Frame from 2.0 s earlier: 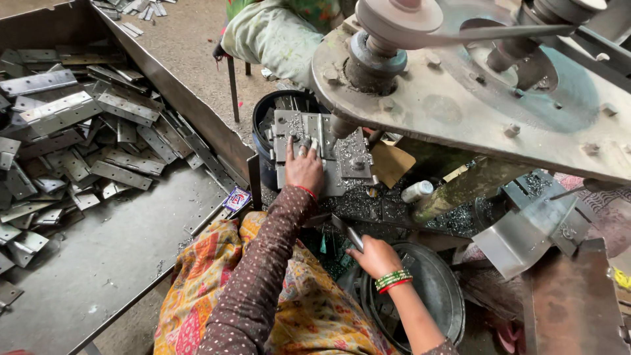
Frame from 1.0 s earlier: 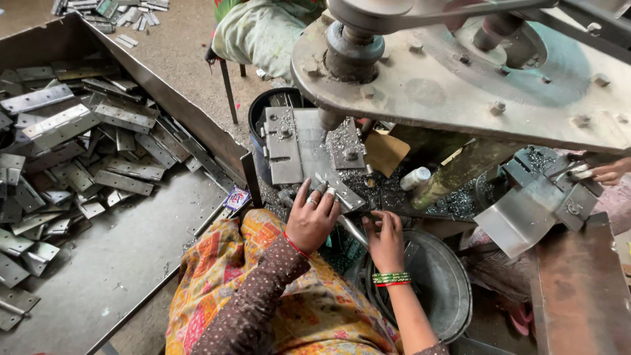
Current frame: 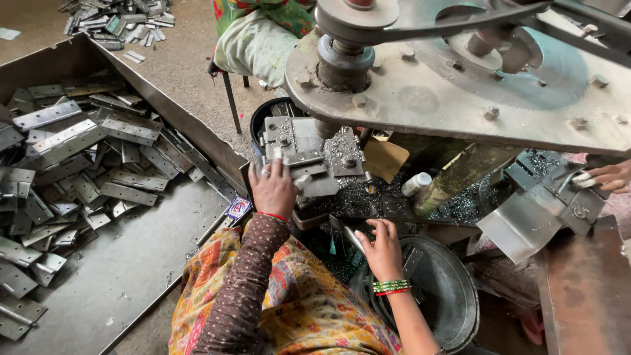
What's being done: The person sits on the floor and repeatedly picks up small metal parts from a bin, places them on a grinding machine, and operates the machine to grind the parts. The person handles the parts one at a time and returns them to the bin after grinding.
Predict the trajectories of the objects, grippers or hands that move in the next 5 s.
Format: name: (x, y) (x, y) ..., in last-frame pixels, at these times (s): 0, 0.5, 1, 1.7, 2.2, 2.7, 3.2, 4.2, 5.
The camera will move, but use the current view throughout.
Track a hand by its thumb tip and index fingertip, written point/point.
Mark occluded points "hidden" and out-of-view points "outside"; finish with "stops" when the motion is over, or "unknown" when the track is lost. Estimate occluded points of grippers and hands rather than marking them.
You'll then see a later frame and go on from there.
steel hinge: (304, 168) (295, 166) (309, 170) (306, 157) (307, 159) (310, 160) (310, 145) (302, 137) (304, 132)
metal machine lever handle: (351, 237) (350, 239) (348, 237) (346, 239) (349, 236) (349, 241) (349, 237) (345, 250) hidden
left hand: (292, 183)/(285, 167) (299, 181)/(277, 156) (320, 197)/(309, 180) (309, 180)/(305, 169) (309, 186)/(304, 174) (313, 186)/(310, 180) (312, 175)/(311, 169) (310, 168)/(307, 164) (121, 201)/(112, 184)
right hand: (357, 233)/(369, 222) (356, 236)/(368, 225) (351, 247)/(363, 234) (348, 256)/(363, 252) (350, 255)/(364, 249) (349, 256)/(363, 251) (348, 254)/(363, 249) (346, 265)/(361, 267) unknown

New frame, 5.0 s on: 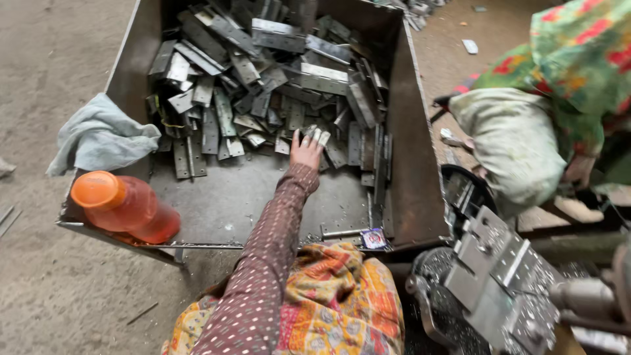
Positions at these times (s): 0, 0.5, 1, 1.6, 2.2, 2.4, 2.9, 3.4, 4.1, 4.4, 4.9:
steel hinge: hidden (320, 177) (317, 196) (393, 221) (489, 305) (495, 294) (496, 293) (500, 280) (508, 273) (508, 272) (511, 259)
left hand: (317, 150)/(324, 133) (308, 182)/(310, 179) (301, 195)/(307, 189) (378, 227)/(381, 205) (467, 333)/(472, 313) (476, 317)/(479, 298) (477, 310)/(481, 294) (477, 304)/(475, 288) (481, 296)/(482, 283) (485, 296)/(486, 283) (486, 278)/(482, 270)

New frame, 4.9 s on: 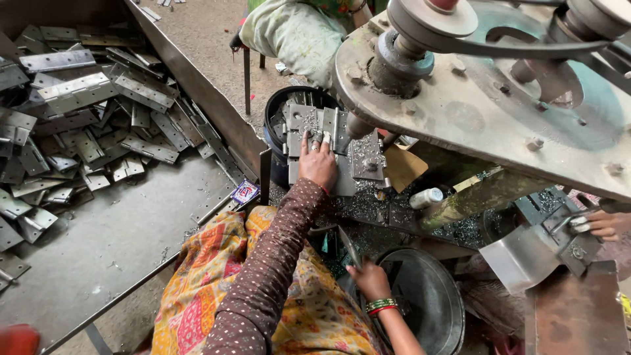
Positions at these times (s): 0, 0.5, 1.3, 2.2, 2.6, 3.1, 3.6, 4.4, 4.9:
steel hinge: (333, 131) (336, 166) (311, 160) (334, 163) (330, 151) (334, 145) (335, 141) (330, 131) (330, 131)
metal machine lever handle: (350, 248) (355, 233) (357, 236) (348, 245) (354, 237) (356, 233) (355, 241) (380, 239) (370, 223)
left hand: (329, 157)/(325, 154) (338, 204)/(334, 198) (336, 177)/(329, 169) (335, 191)/(330, 176) (331, 176)/(325, 167) (335, 170)/(331, 162) (333, 174)/(329, 169) (258, 254)/(266, 234) (247, 311)/(249, 288)
right hand: (347, 264)/(362, 267) (369, 235)/(379, 232) (372, 235)/(380, 234) (343, 263)/(355, 264) (351, 254)/(366, 255) (354, 252)/(371, 253) (353, 259)/(369, 259) (412, 259)/(399, 250) (344, 334)/(335, 318)

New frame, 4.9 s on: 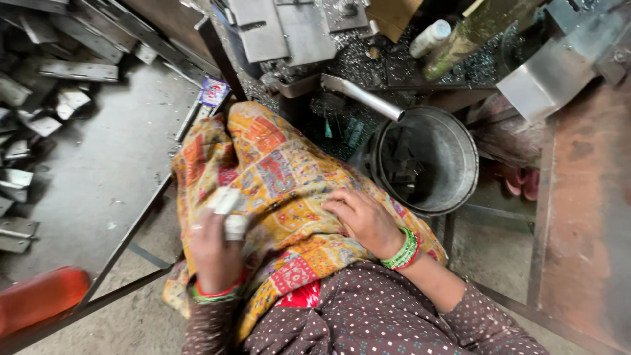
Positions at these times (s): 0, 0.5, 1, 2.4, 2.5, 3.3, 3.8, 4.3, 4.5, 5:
left hand: (234, 225)/(226, 203) (252, 236)/(246, 210) (236, 249)/(225, 226) (193, 324)/(150, 325) (185, 319)/(146, 323) (186, 296)/(149, 295) (168, 287)/(142, 277) (136, 301)/(120, 286) (138, 302)/(120, 287) (149, 275)/(131, 264)
right hand: (340, 218)/(326, 206) (313, 258)/(309, 247) (294, 260)/(291, 251) unknown

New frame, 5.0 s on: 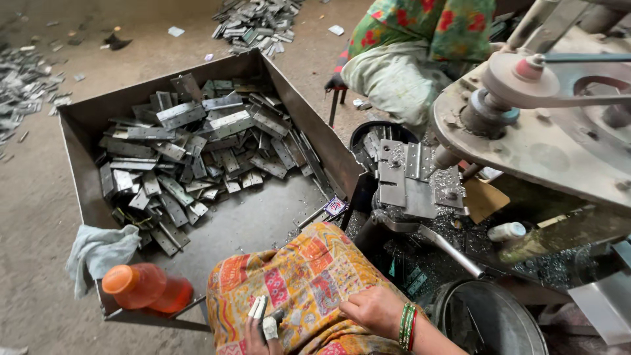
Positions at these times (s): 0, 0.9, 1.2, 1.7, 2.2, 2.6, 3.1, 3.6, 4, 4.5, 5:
shiny steel hinge: (231, 124) (231, 124) (231, 124) (231, 124) (231, 124) (231, 124) (240, 120) (281, 134) (281, 134) (290, 155) (287, 191)
left hand: (268, 315)/(260, 299) (265, 283)/(255, 269) (267, 258)/(255, 243) (229, 136)/(228, 119) (198, 89)/(199, 85) (202, 110)/(209, 103) (212, 127)/(214, 127) (246, 197)/(246, 198) (264, 142)/(266, 143) (278, 151)/(276, 151) (259, 202)/(258, 205)
right hand: (346, 318)/(351, 311) (318, 140)/(331, 133) (326, 140)/(335, 135) (331, 143)/(340, 140) (336, 144)/(345, 142) (335, 144)/(345, 140) (335, 143)/(344, 139) (333, 139)/(341, 136) stops

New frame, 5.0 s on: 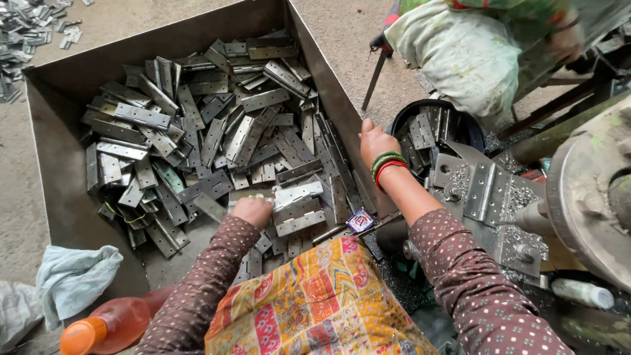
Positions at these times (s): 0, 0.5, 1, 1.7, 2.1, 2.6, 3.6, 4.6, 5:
steel hinge: hidden hidden hidden (273, 291) (285, 285) (411, 281) (493, 236) (490, 215) (498, 220)
metal machine lever handle: hidden hidden hidden (530, 348) (523, 308) (500, 294) (489, 293) (472, 311) (483, 301)
left hand: (265, 208)/(264, 210) (242, 128)/(244, 127) (270, 207)/(272, 207) (265, 311)/(259, 290) (272, 299)/(271, 285) (399, 301)/(393, 281) (485, 269)/(477, 248) (480, 252)/(479, 234) (480, 262)/(479, 240)
right hand: (360, 133)/(372, 129) (361, 135)/(372, 130) (359, 129)/(372, 124) (352, 187)/(376, 153) (549, 326)/(567, 311) (511, 330)/(527, 332) (496, 325)/(515, 329) (477, 338)/(491, 337) (491, 337)/(508, 334)

